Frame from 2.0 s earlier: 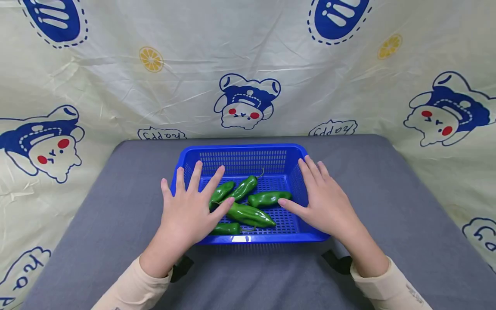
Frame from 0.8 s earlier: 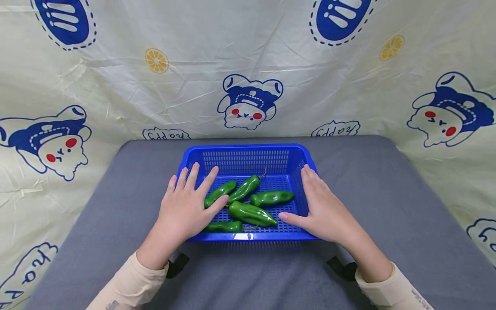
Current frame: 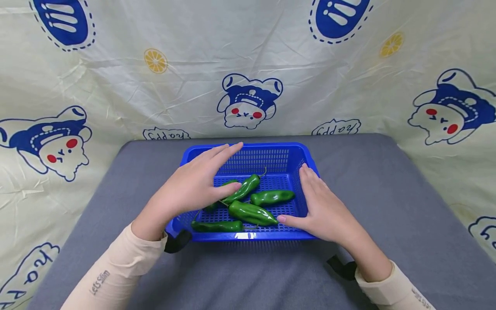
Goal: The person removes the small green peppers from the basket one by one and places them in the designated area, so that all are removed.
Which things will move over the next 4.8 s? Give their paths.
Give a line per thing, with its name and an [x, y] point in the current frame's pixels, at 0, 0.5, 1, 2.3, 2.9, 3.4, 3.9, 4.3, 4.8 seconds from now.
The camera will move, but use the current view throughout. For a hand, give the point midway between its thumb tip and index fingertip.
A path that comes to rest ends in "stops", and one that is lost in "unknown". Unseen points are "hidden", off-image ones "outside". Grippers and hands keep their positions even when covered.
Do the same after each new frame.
green pepper: [217, 197] [217, 197] [217, 197] [213, 197] [212, 199] [211, 199] [212, 193] [214, 184] [206, 177]
left hand: [251, 165] [263, 157] [260, 173] [242, 188] [238, 194] [236, 195] [238, 187] [240, 178] [233, 167]

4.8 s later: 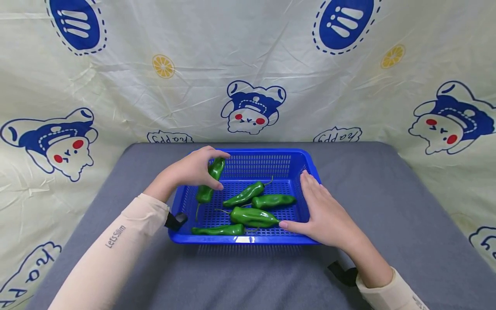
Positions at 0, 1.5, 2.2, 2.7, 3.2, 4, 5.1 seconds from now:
green pepper: [211, 180] [143, 205] [159, 222] [165, 219] stops
left hand: [236, 172] [163, 190] [178, 210] [176, 199] [178, 167] [244, 194] [253, 225]

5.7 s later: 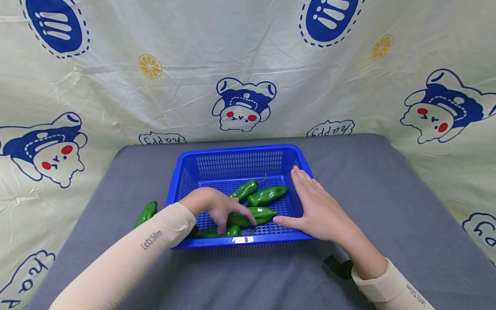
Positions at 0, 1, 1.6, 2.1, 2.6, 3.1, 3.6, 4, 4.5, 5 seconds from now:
green pepper: [253, 216] [251, 188] [227, 166] [155, 162] [143, 185] [144, 203] [140, 203] [132, 211] [134, 217] [134, 218]
left hand: [247, 230] [256, 202] [238, 188] [173, 181] [161, 200] [158, 213] [155, 213] [147, 218] [149, 224] [149, 225]

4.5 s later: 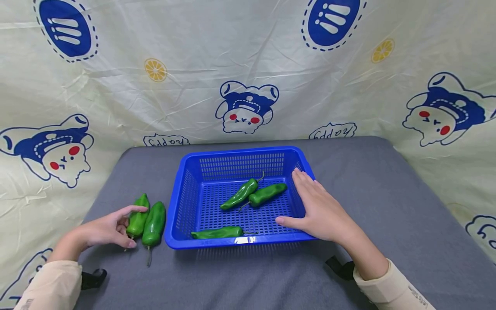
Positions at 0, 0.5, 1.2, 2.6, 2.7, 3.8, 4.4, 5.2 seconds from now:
left hand: [152, 224] [153, 225] [154, 225] [214, 173] [231, 173] [266, 208] [258, 229] [248, 235]

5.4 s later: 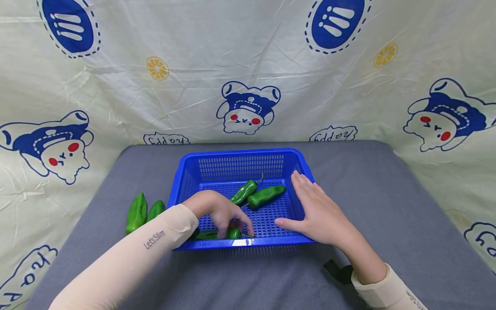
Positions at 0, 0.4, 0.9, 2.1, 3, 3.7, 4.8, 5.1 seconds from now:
green pepper: [218, 234] [217, 237] [216, 238] [215, 239] [217, 237] [216, 207] [140, 184] [123, 197]
left hand: [245, 237] [240, 240] [236, 242] [233, 239] [234, 241] [240, 204] [164, 174] [147, 185]

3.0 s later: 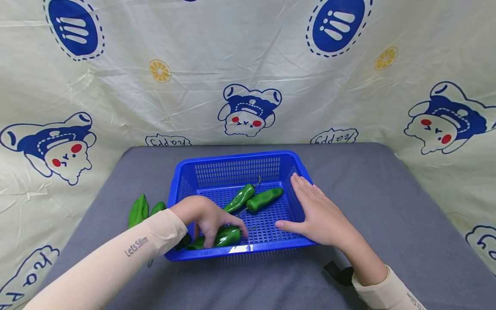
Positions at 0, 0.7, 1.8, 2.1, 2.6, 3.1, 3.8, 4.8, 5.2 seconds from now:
green pepper: [218, 239] [217, 208] [143, 185] [125, 198] [126, 225] [135, 233] [141, 241] [138, 236] [138, 236]
left hand: [235, 243] [241, 205] [166, 175] [149, 187] [151, 213] [160, 223] [168, 227] [224, 172] [258, 180]

